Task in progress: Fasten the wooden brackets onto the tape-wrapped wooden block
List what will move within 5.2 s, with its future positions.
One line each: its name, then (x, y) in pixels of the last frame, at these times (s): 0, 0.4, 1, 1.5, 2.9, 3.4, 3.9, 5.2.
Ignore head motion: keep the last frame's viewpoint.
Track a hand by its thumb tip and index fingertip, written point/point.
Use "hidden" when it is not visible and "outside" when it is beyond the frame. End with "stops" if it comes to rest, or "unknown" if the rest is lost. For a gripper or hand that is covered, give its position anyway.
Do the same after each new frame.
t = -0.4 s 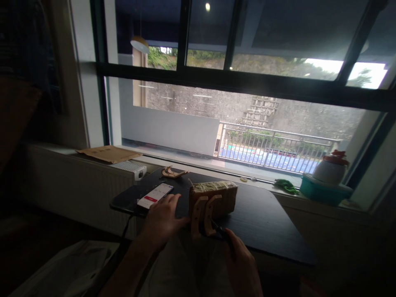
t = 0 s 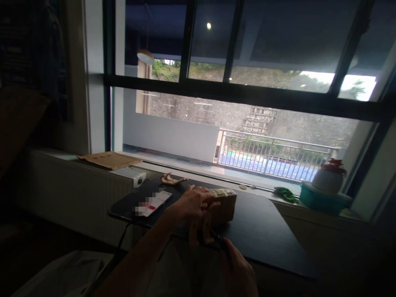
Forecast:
left hand: (211, 212)/(217, 197) (212, 209)/(215, 200) (208, 210)/(210, 209) stops
right hand: (224, 252)/(222, 239) (223, 250)/(219, 239) (222, 248)/(219, 237) (226, 246)/(224, 231) (222, 246)/(218, 233) (222, 243)/(219, 233) (220, 242)/(216, 231) (220, 242)/(216, 236)

